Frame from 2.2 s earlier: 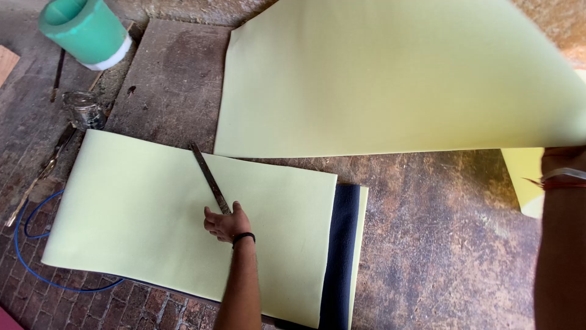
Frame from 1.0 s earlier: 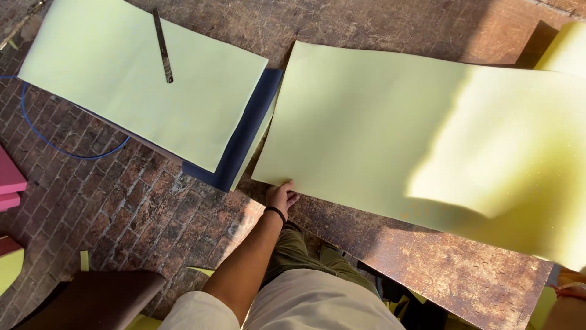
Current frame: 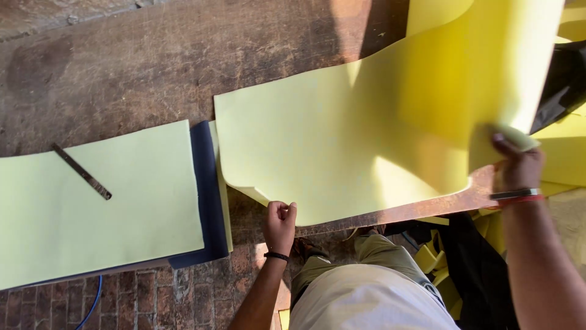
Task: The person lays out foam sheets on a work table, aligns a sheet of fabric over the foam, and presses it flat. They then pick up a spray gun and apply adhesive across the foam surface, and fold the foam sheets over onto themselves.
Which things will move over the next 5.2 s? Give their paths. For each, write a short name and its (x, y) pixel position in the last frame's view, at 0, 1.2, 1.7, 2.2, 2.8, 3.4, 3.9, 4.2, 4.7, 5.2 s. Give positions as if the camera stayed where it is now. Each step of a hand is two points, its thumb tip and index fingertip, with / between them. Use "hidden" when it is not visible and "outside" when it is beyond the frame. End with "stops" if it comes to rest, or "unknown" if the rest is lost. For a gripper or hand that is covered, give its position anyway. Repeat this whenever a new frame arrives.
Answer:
long yellow foam sheet: (403, 128) (357, 104) (381, 95) (446, 106) (420, 112) (377, 130) (369, 138) (374, 136) (366, 134) (338, 146)
left hand: (296, 204)/(288, 207) (342, 165)/(336, 160) (365, 169)/(355, 165) (331, 195)/(321, 191) (270, 212)/(273, 223) (263, 208)/(272, 218) (263, 215)/(273, 222) (262, 218)/(267, 228) (248, 200)/(236, 192) (253, 160)/(245, 142)

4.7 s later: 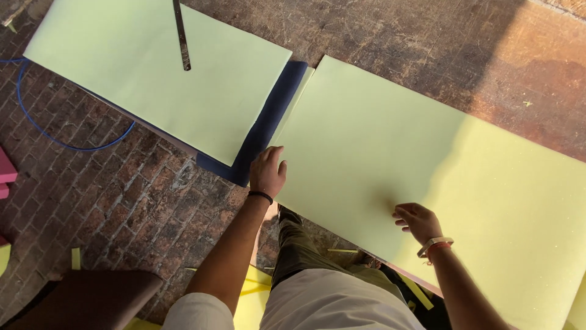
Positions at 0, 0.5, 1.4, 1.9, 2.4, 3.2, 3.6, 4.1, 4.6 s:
long yellow foam sheet: (440, 188) (403, 178) (403, 178) (418, 181) (431, 192) (438, 199) (424, 198) stops
navy fabric with brown backing: (270, 119) (270, 119) (270, 119) (270, 119) (270, 119) (270, 119) (270, 119) (270, 119) (246, 112)
folded pale green foam panel: (160, 75) (160, 75) (160, 75) (160, 75) (160, 75) (160, 75) (160, 75) (161, 70) (134, 52)
left hand: (284, 161)/(280, 148) (312, 133)/(317, 112) (287, 173)/(296, 154) (268, 189)/(273, 187) (251, 181)/(254, 180) (253, 183)/(255, 181) (264, 185)/(267, 182) (259, 163)/(260, 137) (198, 109)/(204, 102)
right hand: (398, 209)/(397, 208) (326, 172)/(331, 168) (318, 179)/(328, 161) (400, 241)/(404, 240) (504, 299)/(497, 305) (489, 296)/(500, 315) (413, 219)/(428, 207) (316, 170)/(326, 153) (227, 165)/(243, 157)

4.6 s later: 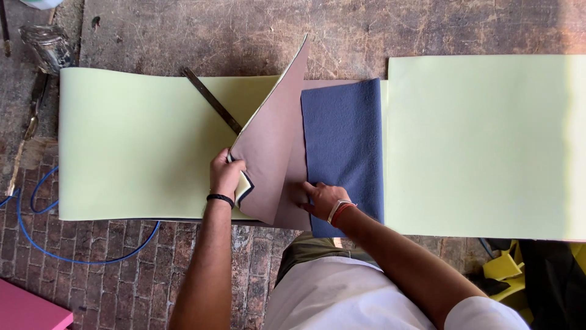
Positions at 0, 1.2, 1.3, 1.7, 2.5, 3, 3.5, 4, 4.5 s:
navy fabric with brown backing: (343, 156) (400, 162) (399, 161) (403, 161) (396, 152) (404, 152) (397, 149) (334, 148) (342, 148)
folded pale green foam panel: (169, 147) (231, 148) stops
left hand: (244, 165)/(246, 154) (392, 199)/(382, 175) (390, 189)/(374, 174) (379, 118)/(370, 84) (380, 241)/(364, 204) (380, 164)/(361, 131) (364, 212)/(353, 195) (319, 218)/(320, 230) (350, 169)/(353, 146)
right hand: (303, 205)/(310, 188) (439, 212)/(443, 204) (438, 213)/(443, 203) (433, 205)/(436, 201) (428, 193)/(431, 192) (427, 201)/(431, 202) (380, 211)/(376, 205) (395, 227)/(392, 208) (404, 227)/(402, 224)

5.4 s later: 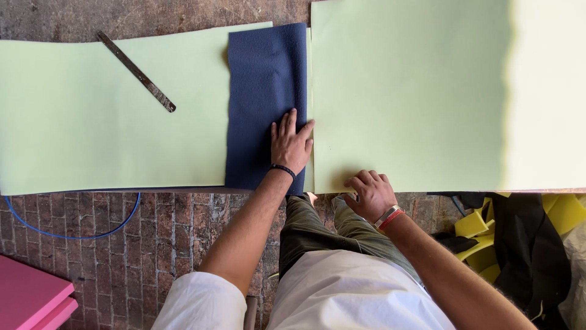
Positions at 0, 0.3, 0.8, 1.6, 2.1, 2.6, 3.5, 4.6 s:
navy fabric with brown backing: (266, 108) (266, 108) (266, 108) (266, 108) (272, 112) (318, 116) (326, 117) (321, 130)
left hand: (310, 141)/(312, 121) (311, 175)/(314, 154) (318, 181)/(315, 160) (271, 158)/(261, 138) (263, 143)/(250, 134) (351, 157)/(350, 152) (355, 142)/(366, 109) (346, 113)/(336, 73)
right hand: (345, 197)/(347, 184) (324, 200)/(314, 170) (318, 199)/(321, 162) (316, 87)/(325, 59) (319, 193)/(336, 158) (352, 176)/(365, 148) (350, 183)/(350, 172) (355, 117)/(364, 107)

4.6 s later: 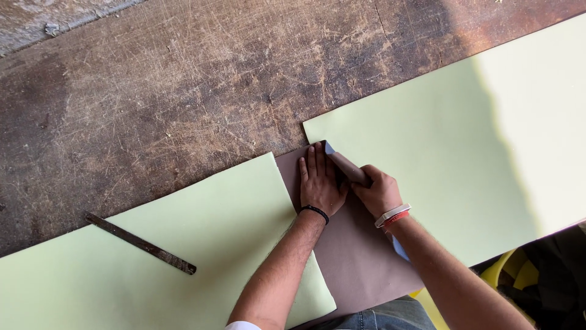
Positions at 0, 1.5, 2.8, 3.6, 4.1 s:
metal hacksaw blade: (141, 244) (141, 244) (310, 161) (340, 126) (343, 122)
navy fabric with brown backing: (348, 229) (361, 215) stops
left hand: (347, 180)/(325, 148) (365, 260)/(352, 229) (348, 190)/(346, 182) (327, 155)/(293, 143) (326, 157)/(292, 146)
right hand: (359, 183)/(363, 171) (371, 226)/(382, 197) (345, 187)/(343, 179) (362, 113)/(360, 112) (357, 112)/(356, 111)

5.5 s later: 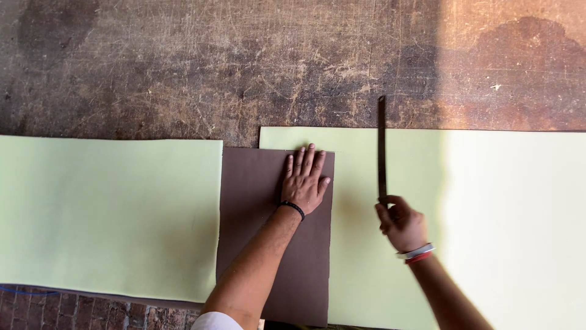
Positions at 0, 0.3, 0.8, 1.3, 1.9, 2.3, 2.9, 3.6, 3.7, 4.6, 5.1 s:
metal hacksaw blade: (382, 154) (343, 167) (336, 192) (336, 241) (333, 266) (336, 276) (341, 292) (365, 232) (368, 233) (466, 225) (556, 268)
long yellow foam sheet: (453, 229) (453, 229) (453, 229) (453, 229) (453, 229) (453, 229) (453, 229) (453, 229) (453, 229) (453, 229) (443, 206)
small foam offcut strip: (295, 138) (295, 138) (295, 138) (295, 138) (295, 138) (295, 138) (295, 138) (303, 137) (305, 137) (459, 306) (522, 303)
left hand: (325, 177)/(319, 151) (334, 169)/(334, 145) (337, 171)/(338, 145) (340, 164)/(339, 139) (325, 269)/(324, 234) (325, 250)/(326, 218) (305, 260)/(310, 229) (307, 141)/(306, 135) (306, 140)/(304, 134) (414, 256)/(401, 245) (339, 260)/(360, 240)
right hand: (381, 205)/(384, 199) (342, 215)/(350, 193) (340, 234)/(345, 212) (337, 287)/(344, 265) (333, 308)/(340, 287) outside (338, 313)/(348, 291) (349, 275)/(366, 255) (352, 277)/(369, 258) (417, 252)/(417, 251) (477, 263)/(477, 267)

